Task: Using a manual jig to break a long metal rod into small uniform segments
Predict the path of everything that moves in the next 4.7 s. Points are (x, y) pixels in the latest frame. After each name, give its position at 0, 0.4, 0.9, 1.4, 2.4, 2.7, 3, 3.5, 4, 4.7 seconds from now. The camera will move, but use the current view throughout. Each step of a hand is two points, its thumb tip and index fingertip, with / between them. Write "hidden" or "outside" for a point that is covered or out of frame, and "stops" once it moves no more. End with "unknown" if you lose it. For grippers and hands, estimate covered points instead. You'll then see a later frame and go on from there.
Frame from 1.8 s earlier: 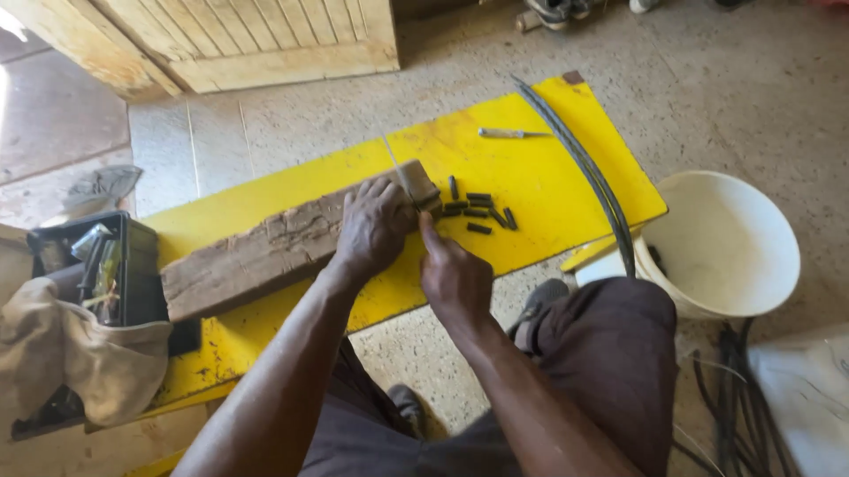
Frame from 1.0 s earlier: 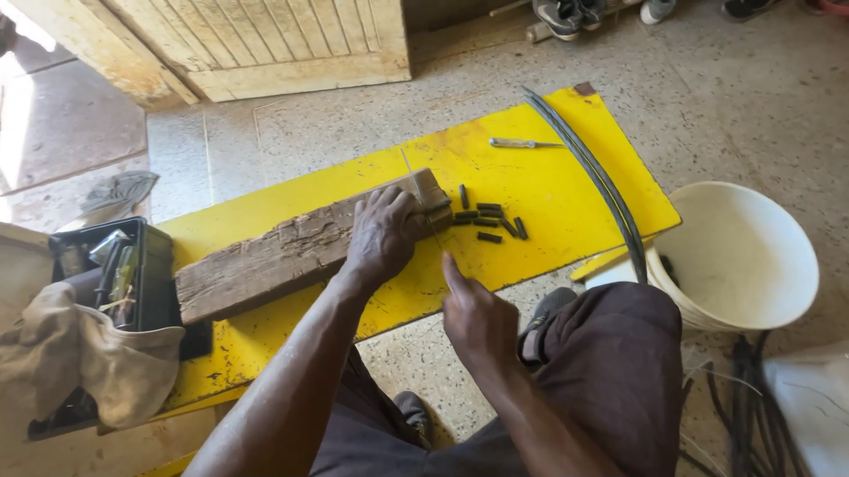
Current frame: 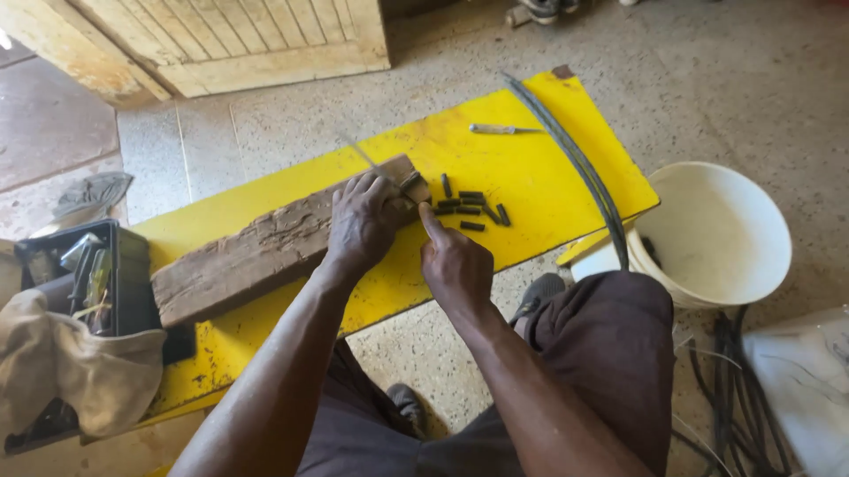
hacksaw blade: (383, 175) (400, 185) (398, 180) (392, 176) (404, 184) (403, 182) (398, 174) (405, 182) (469, 146) (526, 177)
left hand: (403, 203)/(393, 202) (398, 205)/(393, 207) (394, 204)/(390, 205) (398, 200)/(386, 202) (400, 205)/(394, 202) (398, 204)/(389, 201) (397, 196)/(390, 192) (394, 199)/(390, 197) (398, 193)/(391, 194) (482, 197)/(478, 202)
right hand: (438, 242)/(425, 207) (436, 261)/(422, 227) (428, 248)/(416, 210) (429, 236)/(416, 203) (441, 259)/(424, 220) (433, 261)/(420, 219) (429, 242)/(414, 205) (443, 268)/(428, 228) (495, 246)/(494, 208) (544, 220)/(542, 202)

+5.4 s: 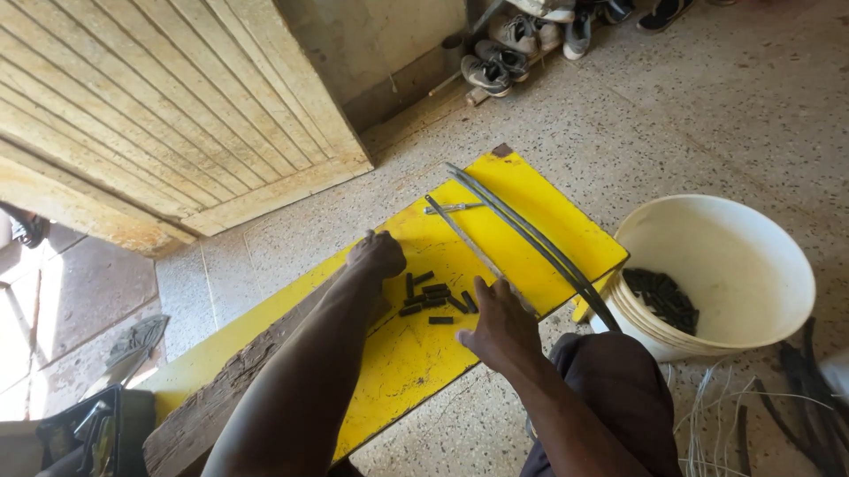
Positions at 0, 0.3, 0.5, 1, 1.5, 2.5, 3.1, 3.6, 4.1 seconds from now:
bunch of short black cut segments: (436, 297) (436, 297) (436, 302) (438, 310) (431, 310) (409, 319) (424, 317) (433, 318) (458, 315)
left hand: (393, 255)/(389, 247) (409, 269)/(408, 257) (425, 304)/(434, 279) (418, 330)/(436, 298) (424, 329)/(434, 299) (402, 301)/(410, 303) (418, 296)/(422, 307) (424, 296)/(426, 306) (486, 316)/(466, 284)
right hand: (460, 333)/(478, 277) (438, 326)/(458, 275) (439, 321)/(452, 276) (443, 323)/(444, 297) (441, 325)/(435, 303) (418, 313)/(407, 302) (433, 294)/(432, 300) (437, 309)/(433, 310) (478, 291)/(456, 284)

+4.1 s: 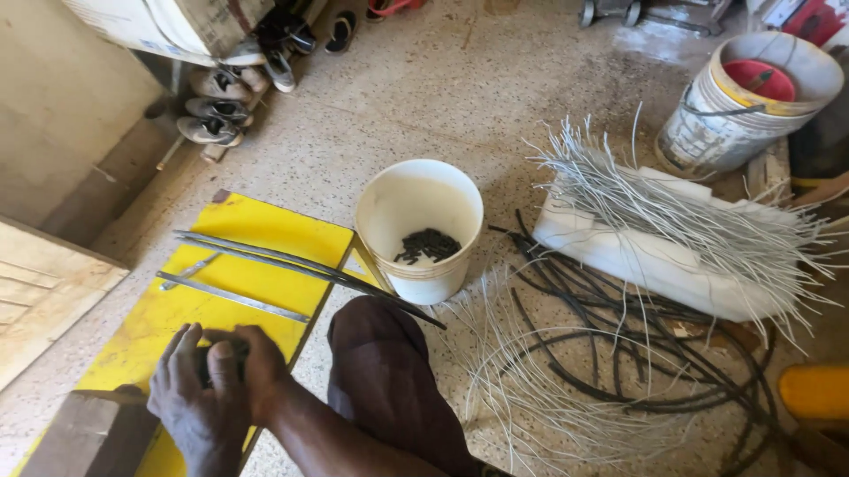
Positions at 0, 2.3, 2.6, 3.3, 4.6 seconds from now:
right hand: (236, 326)/(206, 332) outside outside outside outside

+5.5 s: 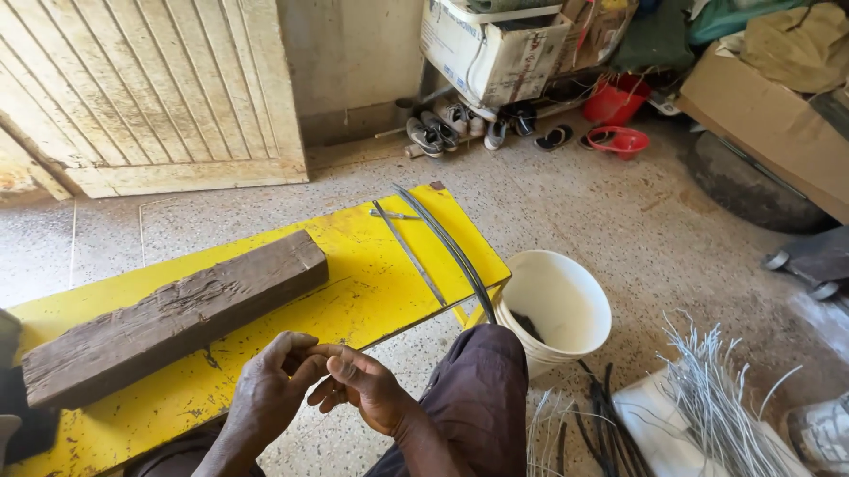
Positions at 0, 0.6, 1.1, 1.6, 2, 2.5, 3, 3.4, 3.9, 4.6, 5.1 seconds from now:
left hand: (325, 358)/(316, 350) (330, 353)/(321, 343) (327, 345)/(325, 347) (338, 351)/(328, 346) (324, 346)/(325, 343) (343, 352)/(331, 345) (328, 340)/(332, 337) (316, 339)/(329, 330) (321, 333)/(317, 355) (300, 355)/(299, 362) (267, 358)/(269, 364)
right hand: (333, 361)/(309, 351) (338, 354)/(311, 346) (342, 352)/(315, 352) (346, 352)/(315, 343) (345, 353)/(316, 350) (346, 354)/(315, 344) (354, 347)/(318, 343) (360, 344)/(322, 338) (463, 309)/(394, 287) (407, 314)/(392, 324) (445, 291)/(446, 289)

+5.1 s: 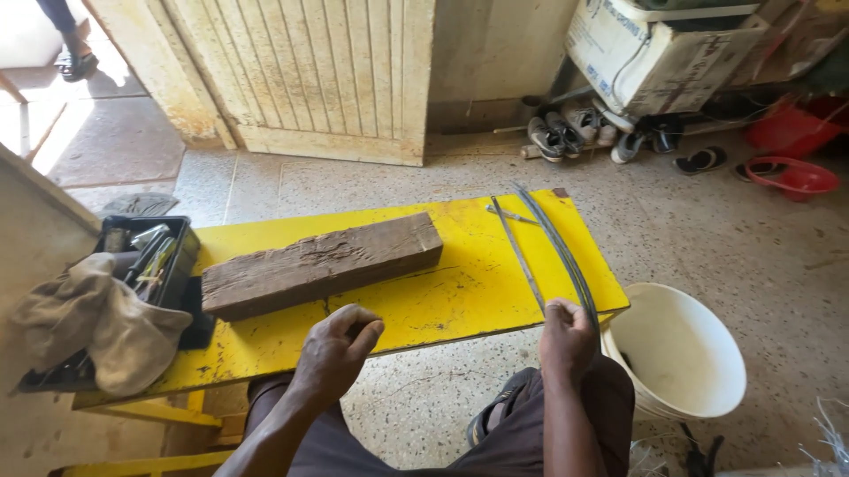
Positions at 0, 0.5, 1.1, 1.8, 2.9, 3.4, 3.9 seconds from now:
long black cable-like rod: (574, 276) (572, 283) (579, 277) (557, 215) (392, 326) (354, 345) (284, 298)
left hand: (380, 325)/(379, 330) (367, 329)/(366, 335) (364, 334)/(363, 342) (375, 341)/(372, 349) (271, 406)/(274, 396) (375, 365)/(364, 349) (331, 279)/(336, 272)
right hand: (555, 305)/(554, 302) (581, 311)/(587, 302) (586, 298)/(593, 299) (552, 281)/(562, 264) (572, 295)/(549, 298) (441, 322)/(424, 328) (412, 351)/(405, 350)

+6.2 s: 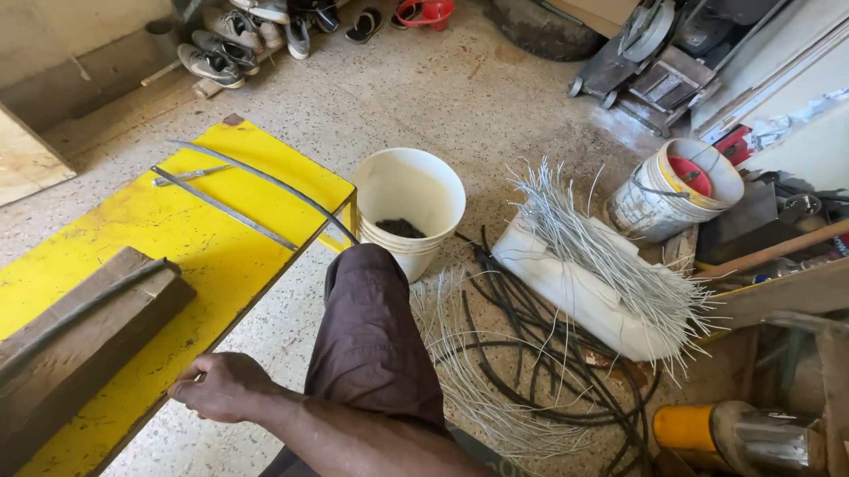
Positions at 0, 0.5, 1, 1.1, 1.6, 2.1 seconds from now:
right hand: (168, 388)/(181, 387) (165, 389)/(179, 386) (182, 380)/(190, 370) (175, 386)/(184, 375) stops

